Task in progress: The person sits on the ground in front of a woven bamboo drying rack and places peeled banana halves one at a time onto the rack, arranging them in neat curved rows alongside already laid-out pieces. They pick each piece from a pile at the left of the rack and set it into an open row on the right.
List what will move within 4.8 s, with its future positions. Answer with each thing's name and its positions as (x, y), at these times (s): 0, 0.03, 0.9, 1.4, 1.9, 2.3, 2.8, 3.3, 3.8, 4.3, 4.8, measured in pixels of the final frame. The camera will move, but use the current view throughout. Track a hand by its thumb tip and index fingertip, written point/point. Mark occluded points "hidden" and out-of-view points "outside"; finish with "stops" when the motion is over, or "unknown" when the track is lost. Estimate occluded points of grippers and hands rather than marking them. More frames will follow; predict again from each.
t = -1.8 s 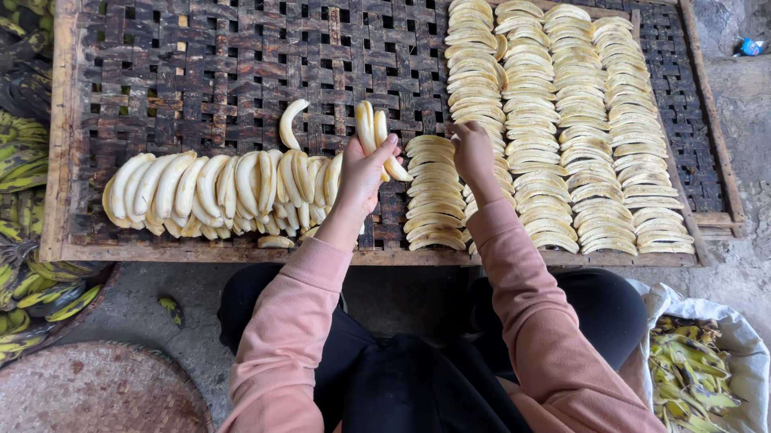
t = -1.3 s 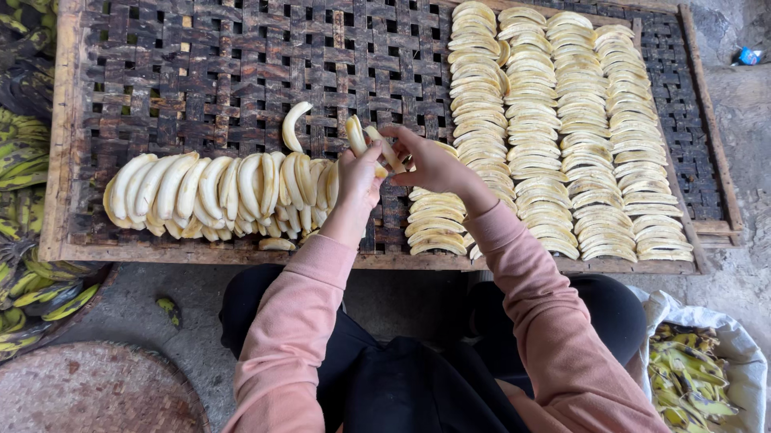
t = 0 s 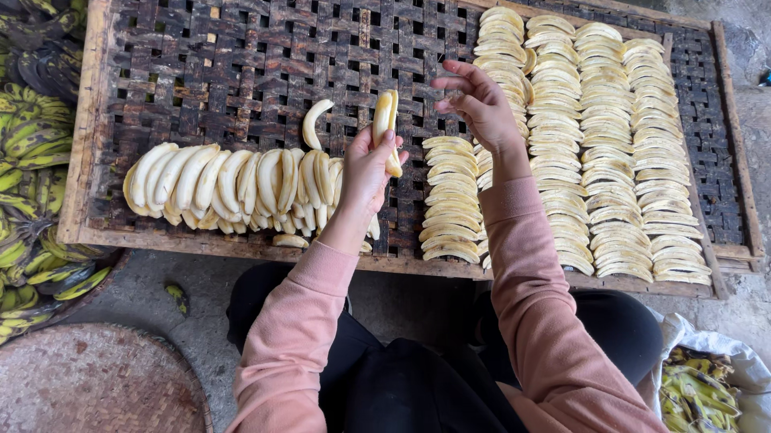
handful of peeled banana halves: (385, 124) (385, 124) (378, 124) (366, 141) (398, 131) (446, 124) (451, 121) (451, 121) (451, 121) hidden hidden
peeled banana half: hidden hidden (405, 125) (441, 131) hidden hidden hidden hidden hidden hidden hidden
handful of peeled banana halves: hidden hidden hidden hidden hidden hidden (353, 187) (379, 176) (381, 162) (388, 151) (396, 128)
left hand: (392, 131)/(395, 121) (391, 131)/(395, 121) (388, 131)/(382, 125) (361, 122)/(375, 123) (399, 130)/(366, 122) (311, 121)/(286, 112) (247, 121)/(234, 106) (378, 150)/(389, 160) (386, 148)/(376, 150) (387, 154)/(378, 142) (395, 135)/(383, 123)
right hand: (453, 98)/(446, 65) (452, 99)/(446, 67) (399, 134)/(393, 124) (440, 121)/(441, 115) (417, 133)/(408, 128) (452, 115)/(450, 108) (377, 190)/(347, 173) (391, 165)/(380, 156) (431, 101)/(428, 96) (462, 119)/(470, 115) (446, 128)/(452, 122)

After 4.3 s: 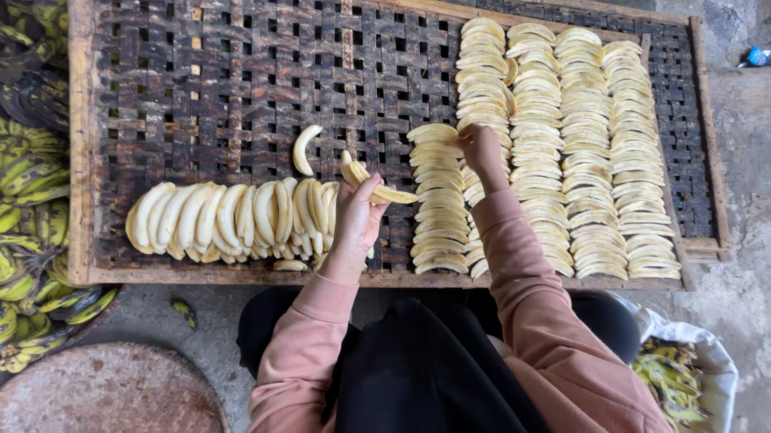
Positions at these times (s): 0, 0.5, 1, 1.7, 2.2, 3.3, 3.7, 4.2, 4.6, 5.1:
handful of peeled banana halves: (376, 186) (379, 167) (384, 170) (352, 154) (373, 146) (377, 149) (429, 101) stops
peeled banana half: hidden hidden hidden (413, 115) (438, 121) hidden hidden hidden hidden hidden
left hand: (375, 175)/(365, 162) (382, 157)/(370, 145) (386, 158)/(386, 156) (338, 141)/(350, 134) (368, 142)/(372, 140) (380, 149)/(357, 133) (274, 137)/(252, 122) (233, 148)/(209, 134) (223, 159)/(204, 143) (230, 158)/(212, 144)
right hand: (447, 130)/(454, 126) (431, 140)/(436, 134) (423, 120)/(426, 114) (413, 101)/(409, 96) (395, 148)/(380, 135) (390, 136)/(379, 132) (435, 88)/(434, 79) (327, 234)/(295, 197) (309, 233)/(297, 200) (304, 207)/(304, 194)

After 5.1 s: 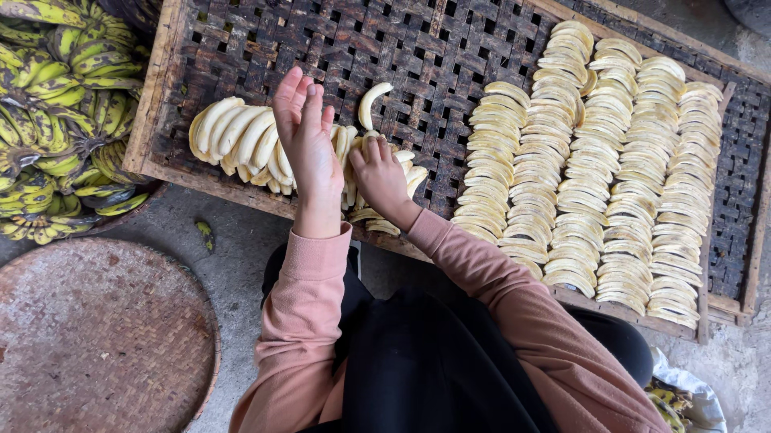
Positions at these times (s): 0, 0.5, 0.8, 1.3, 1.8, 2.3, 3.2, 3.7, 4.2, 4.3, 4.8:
handful of peeled banana halves: (365, 147) (395, 137) (417, 131) (432, 146) (435, 140) (447, 131) (442, 134) (429, 129) (432, 124) (436, 120) (509, 52)
peeled banana half: hidden hidden hidden (423, 116) (499, 73) (518, 79) hidden hidden hidden hidden hidden
peeled banana half: hidden hidden hidden hidden hidden hidden hidden (497, 50) (522, 63) (522, 63) hidden
left hand: (313, 90)/(298, 72) (327, 91)/(317, 74) (397, 124)/(395, 124) (424, 121)/(427, 121) (427, 134)/(420, 127) (444, 146)/(440, 140) (426, 136)/(424, 125) (406, 122)/(412, 119) (405, 128)/(409, 121) (408, 128)/(408, 122) (347, 102)/(325, 89)
right hand: (355, 163)/(359, 150) (395, 131)/(394, 120) (423, 110)/(406, 107) (430, 133)/(429, 117) (500, 62)/(497, 55) (470, 110)/(454, 100) (462, 107)/(455, 92) (496, 62)/(503, 56) (481, 80)/(478, 75) (447, 133)/(439, 119) (515, 42)/(509, 36)

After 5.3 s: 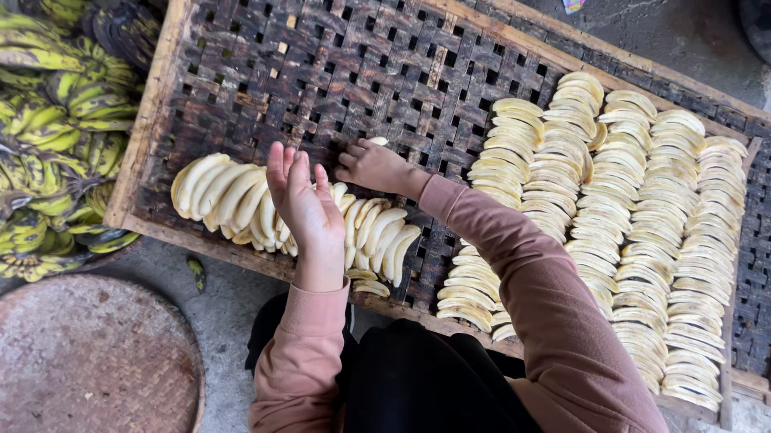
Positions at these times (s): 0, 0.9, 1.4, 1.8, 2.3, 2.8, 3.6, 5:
curved peeled banana piece: (375, 143) (434, 179) (434, 179) (434, 179) (434, 179) (412, 181) hidden hidden
peeled banana half: hidden (511, 89) (536, 93) (511, 95) (520, 92) (533, 92) hidden hidden
left hand: (296, 158)/(274, 145) (391, 165)/(387, 149) (383, 170)/(381, 158) (377, 175)/(374, 161) (373, 174)/(373, 160) (365, 170)/(365, 156) (314, 161)/(308, 145) (383, 181)/(385, 170)
right hand: (352, 176)/(342, 170) (514, 85)/(518, 78) (485, 106)/(488, 100) (484, 97)/(493, 80) (496, 87)/(511, 78) (414, 188)/(420, 176) (407, 197)/(404, 168) (490, 82)/(487, 71)

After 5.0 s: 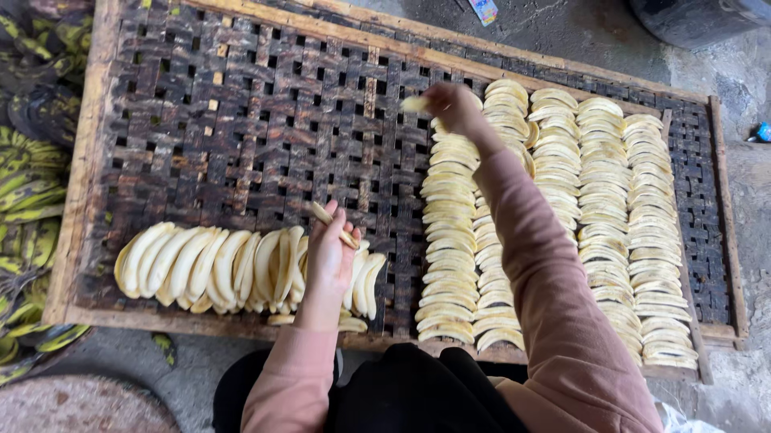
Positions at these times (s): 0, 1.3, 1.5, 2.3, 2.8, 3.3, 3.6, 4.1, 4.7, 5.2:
peeled banana half: (417, 105) (456, 90) (456, 90) hidden hidden hidden hidden hidden hidden hidden
peeled banana half: (335, 225) (459, 77) (459, 81) hidden hidden hidden hidden hidden hidden hidden
handful of peeled banana halves: hidden (368, 283) (368, 283) (368, 283) (366, 286) (384, 305) (341, 329) (184, 314) (168, 344) (160, 357)
left hand: (338, 213)/(338, 202) (333, 214)/(301, 193) (335, 215)/(306, 195) (226, 239)/(202, 211) (288, 258)/(276, 237) (376, 292)/(380, 288) (338, 277)/(334, 259) (164, 257)/(164, 251) (160, 286)/(154, 282) (156, 294)/(151, 288)
right hand: (420, 101)/(415, 92) (465, 60)/(468, 55) (469, 70)/(473, 69) (385, 250)/(393, 234) (351, 252)/(365, 234) (388, 266)/(399, 251) (364, 341)/(372, 318) (328, 306)/(327, 281) (331, 310)/(330, 286) (336, 295)/(335, 284)

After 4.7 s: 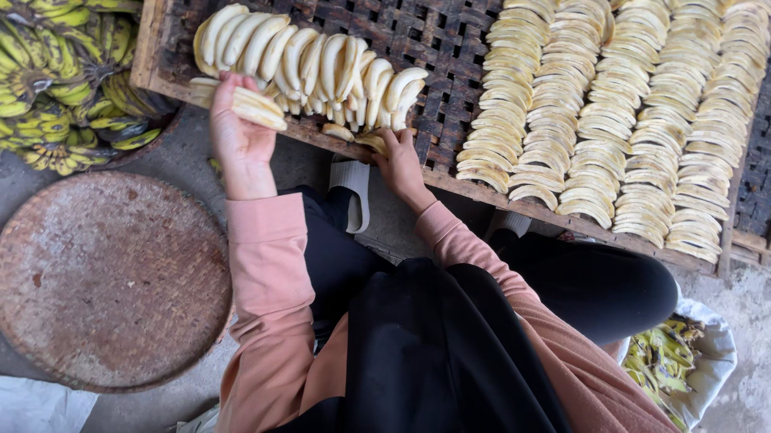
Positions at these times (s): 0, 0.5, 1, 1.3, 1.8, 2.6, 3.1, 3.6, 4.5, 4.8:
handful of peeled banana halves: (245, 102) (239, 106) (235, 101) (272, 105) (397, 127) (406, 127) (363, 106) (364, 105) (373, 102) (403, 91)
peeled banana half: hidden hidden hidden hidden (417, 137) (434, 163) stops
peeled banana half: hidden hidden hidden hidden hidden (433, 128) (438, 147) stops
left hand: (231, 76)/(225, 73) (228, 79)/(223, 75) (224, 74)/(227, 61) (294, 94)/(289, 80) (414, 140)/(406, 120) (414, 134)/(417, 121) (357, 65)/(362, 71) (359, 69)/(360, 66) (355, 63)/(364, 62) (418, 77)/(425, 72)
right hand: (375, 156)/(378, 132) (380, 146)/(381, 135) (305, 129)/(297, 119) (348, 118)/(347, 107) (420, 136)/(412, 128) (437, 127)/(431, 121) (441, 143)/(444, 135) (393, 134)/(407, 103) (391, 47)/(393, 29) (408, 114)/(404, 88)

